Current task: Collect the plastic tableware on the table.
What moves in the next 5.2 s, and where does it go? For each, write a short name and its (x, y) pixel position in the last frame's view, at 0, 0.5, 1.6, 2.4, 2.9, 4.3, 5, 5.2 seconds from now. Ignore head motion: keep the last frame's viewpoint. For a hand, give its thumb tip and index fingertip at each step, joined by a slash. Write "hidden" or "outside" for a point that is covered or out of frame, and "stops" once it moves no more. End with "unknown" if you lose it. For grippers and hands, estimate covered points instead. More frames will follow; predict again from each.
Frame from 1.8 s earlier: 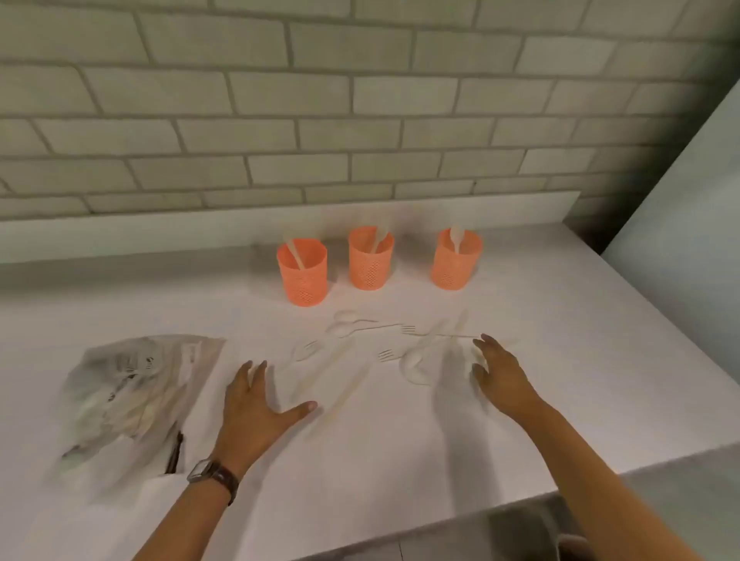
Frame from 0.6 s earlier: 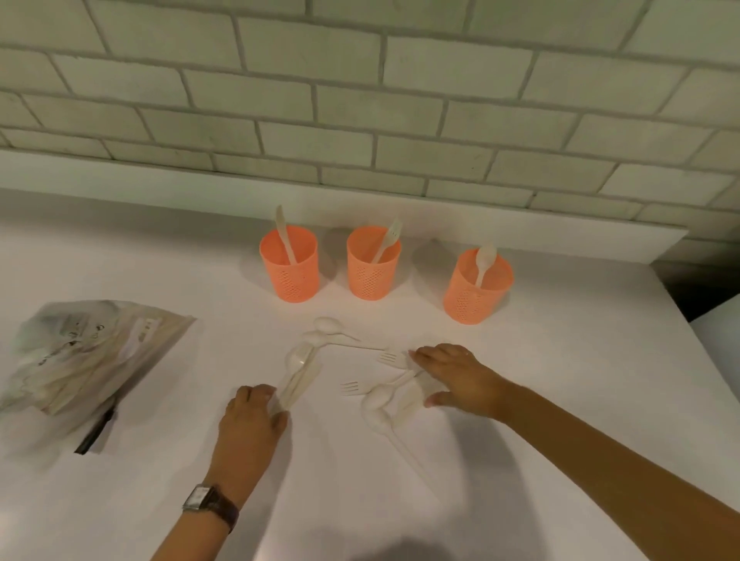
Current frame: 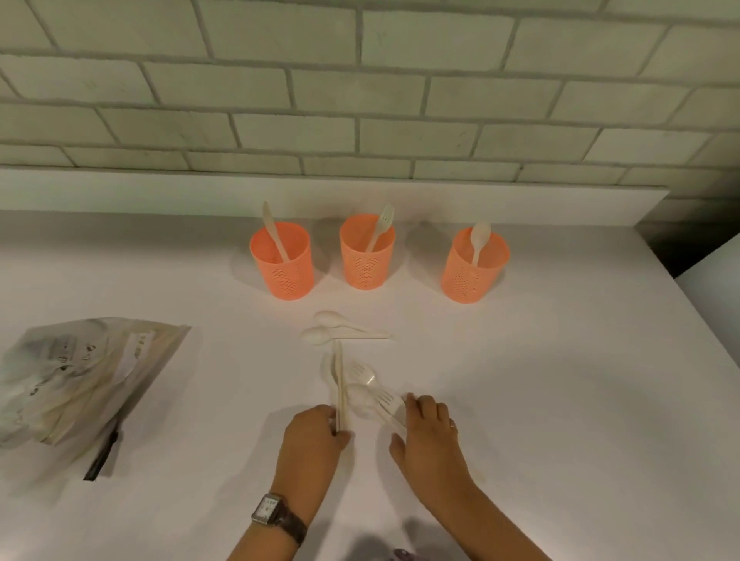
bunch of white plastic cutlery: (387, 405) (388, 382) (389, 377) (394, 350) (410, 349) (407, 318) (408, 326) (416, 320)
left hand: (351, 421)/(342, 411) (357, 420)/(357, 416) (331, 321)/(349, 316) (359, 341)/(374, 276) (293, 425)/(285, 369) (346, 316)/(380, 311) (358, 328)/(387, 336) (377, 323)/(388, 335)
right hand: (385, 467)/(404, 424) (394, 403)/(406, 393) (405, 396)/(409, 373) (362, 369)/(366, 382) (377, 358)/(380, 357) (358, 348)/(356, 367) (378, 351)/(365, 389) (374, 356)/(369, 386)

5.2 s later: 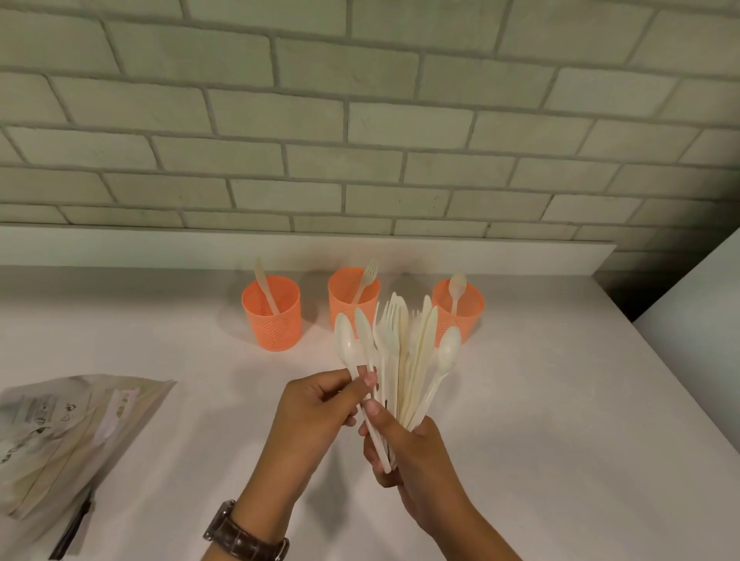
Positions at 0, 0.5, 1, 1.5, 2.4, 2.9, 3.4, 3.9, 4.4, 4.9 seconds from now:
bunch of white plastic cutlery: (405, 368) (534, 360) (563, 334) (473, 349) (472, 346) (469, 349) (459, 346) (432, 351) (434, 344) (412, 357)
pair of white plastic spoons: (361, 368) (424, 272) (461, 291) stops
pair of white plastic forks: hidden hidden hidden (448, 340) (365, 287) (350, 278) stops
bunch of white plastic knives: hidden hidden hidden hidden hidden hidden hidden (377, 371) (379, 326) (390, 333)
left hand: (369, 373)/(380, 384) (438, 279)/(436, 292) (458, 291)/(435, 278) (477, 355)/(457, 385) (368, 278)/(375, 290) (348, 262)/(346, 280) (359, 269)/(355, 249) (352, 361)/(357, 356) (376, 367)/(399, 359) (405, 362)/(408, 364)
right hand: (368, 404)/(363, 434) (498, 378)/(480, 402) (526, 359)/(525, 385) (441, 399)/(462, 411) (436, 368)/(424, 371) (438, 368)/(427, 377) (427, 368)/(417, 378) (402, 376)/(383, 397) (390, 409)/(417, 401) (373, 432)/(366, 407)

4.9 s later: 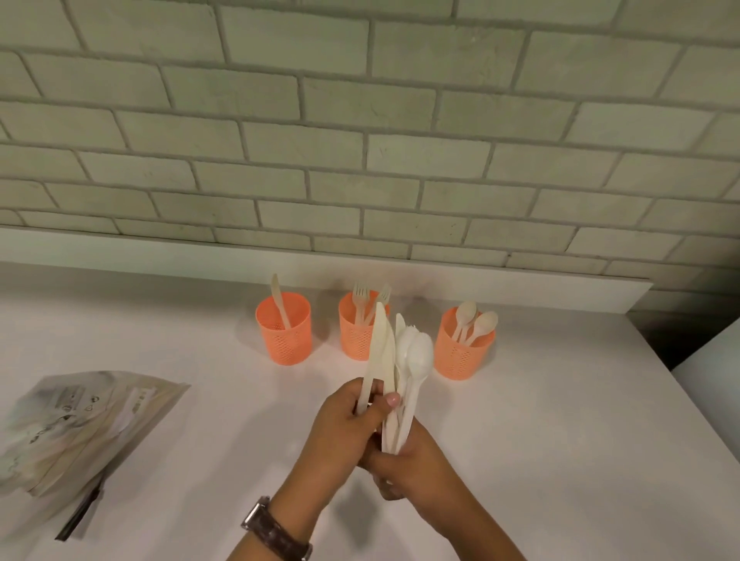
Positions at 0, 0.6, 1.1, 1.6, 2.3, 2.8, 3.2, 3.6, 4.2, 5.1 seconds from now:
bunch of white plastic cutlery: (401, 384) (418, 378) (424, 374) (427, 381) (386, 396) (423, 396) (404, 389) (406, 379) (401, 380) (425, 373)
bunch of white plastic knives: (377, 359) (343, 349) (370, 381) (335, 377) (384, 420) (262, 270) (286, 297) (286, 307) stops
white plastic knife: hidden hidden hidden hidden hidden hidden hidden hidden (385, 362) (291, 301)
white plastic fork: hidden hidden hidden hidden hidden (420, 390) (401, 378) (406, 371) (401, 371) (405, 367)
left hand: (394, 389)/(397, 390) (369, 373)/(368, 374) (382, 398)/(376, 391) (342, 377)/(357, 384) (354, 421)/(359, 414) (268, 266)/(286, 275) (290, 300)/(281, 296) (345, 334)/(347, 329) (375, 385)/(393, 375) (299, 311)/(296, 306)
right hand: (353, 457)/(351, 430) (395, 391)/(370, 422) (386, 396)/(373, 415) (396, 397)/(388, 415) (381, 433)/(360, 439) (399, 409)/(381, 419) (378, 401)/(363, 414) (379, 394)/(360, 407) (382, 391)/(359, 426) (404, 394)/(397, 401)

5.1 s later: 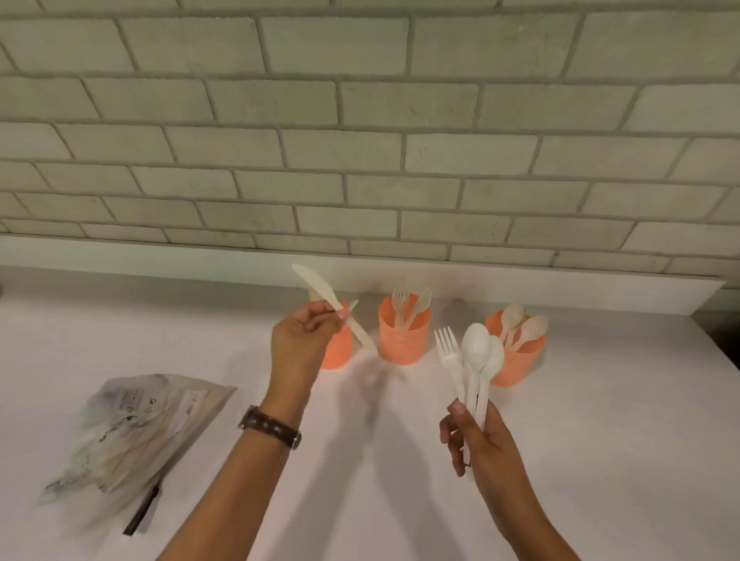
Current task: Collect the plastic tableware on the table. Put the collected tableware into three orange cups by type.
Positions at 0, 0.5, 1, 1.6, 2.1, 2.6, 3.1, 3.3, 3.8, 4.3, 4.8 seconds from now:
bunch of white plastic cutlery: (474, 382) (456, 373) (462, 378) (508, 378) (516, 389) (514, 314) (518, 327) stops
clear plastic zip bag: (133, 442) (133, 442) (133, 442) (133, 442) (133, 442) (133, 442) (133, 442) (133, 442) (138, 452) (137, 411) (153, 460)
white plastic fork: (456, 376) (441, 369) (446, 380) (415, 323) (406, 307) (414, 309) hidden hidden hidden hidden hidden
left hand: (344, 318)/(340, 313) (323, 314)/(304, 304) (444, 407)/(450, 399) (420, 328)/(419, 334) (406, 303)/(392, 295) (414, 368)/(417, 363) (250, 423)/(258, 417) (152, 451)/(162, 446) (48, 536)/(61, 490) (46, 439)/(35, 444) (60, 434)/(60, 415)
right hand: (453, 404)/(446, 410) (443, 399)/(433, 410) (456, 401)/(447, 404) (498, 404)/(479, 402) (492, 411)/(488, 409) (515, 332)/(525, 333) (365, 439)/(360, 448) (270, 468)/(255, 477) (155, 471)/(146, 481) (190, 466)/(173, 477) (213, 454)/(198, 468)

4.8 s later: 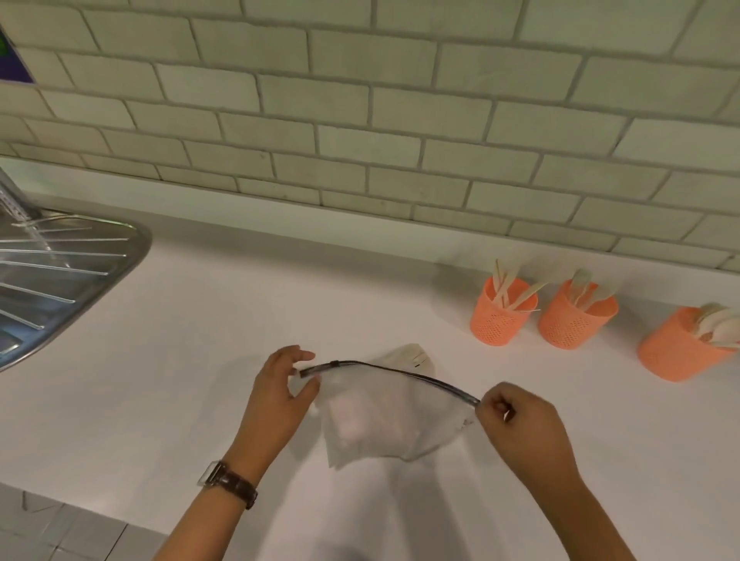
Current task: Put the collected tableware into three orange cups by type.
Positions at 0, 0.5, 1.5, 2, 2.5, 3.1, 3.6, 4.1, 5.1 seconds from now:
clear plastic zip bag: (387, 411) (368, 409) (375, 381) (367, 383) (368, 387) (363, 379) (354, 387) (362, 385) (364, 387)
left hand: (317, 377)/(321, 360) (342, 355)/(349, 350) (322, 353)/(318, 359) (276, 369)/(301, 372) (311, 426)/(328, 320) (282, 376)/(289, 363) (290, 364)/(284, 370) (283, 381)/(294, 376) (298, 388)/(294, 368)
right hand: (483, 412)/(484, 423) (356, 359)/(353, 354) (460, 350)/(456, 345) (442, 361)/(449, 352) (446, 371)/(453, 369) (444, 371)/(435, 358) (430, 386)/(434, 369) (440, 381)/(433, 373) (445, 354)/(445, 367)

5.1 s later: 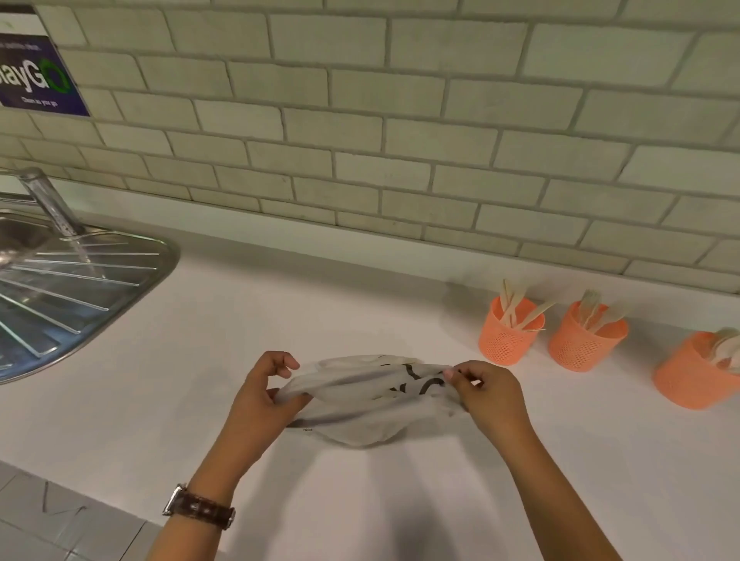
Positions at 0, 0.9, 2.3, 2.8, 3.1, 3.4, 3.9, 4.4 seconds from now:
clear plastic zip bag: (370, 399) (367, 403) (372, 403) (381, 376) (382, 395) (390, 392) (384, 392) (377, 394)
handful of mixed white plastic cutlery: hidden hidden hidden (381, 382) (381, 382) (379, 395) (372, 397) (360, 397)
left hand: (305, 394)/(302, 374) (310, 360)/(332, 368) (303, 401)/(342, 400) (342, 399)/(332, 334) (357, 417)/(345, 360) (365, 419)/(356, 353) (362, 423)/(356, 358) (344, 419)/(341, 354)
right hand: (448, 369)/(447, 381) (424, 402)/(434, 379) (448, 407)/(413, 406) (457, 371)/(412, 324) (415, 386)/(409, 372) (409, 390)/(391, 355) (394, 410)/(378, 382) (378, 404)/(377, 388)

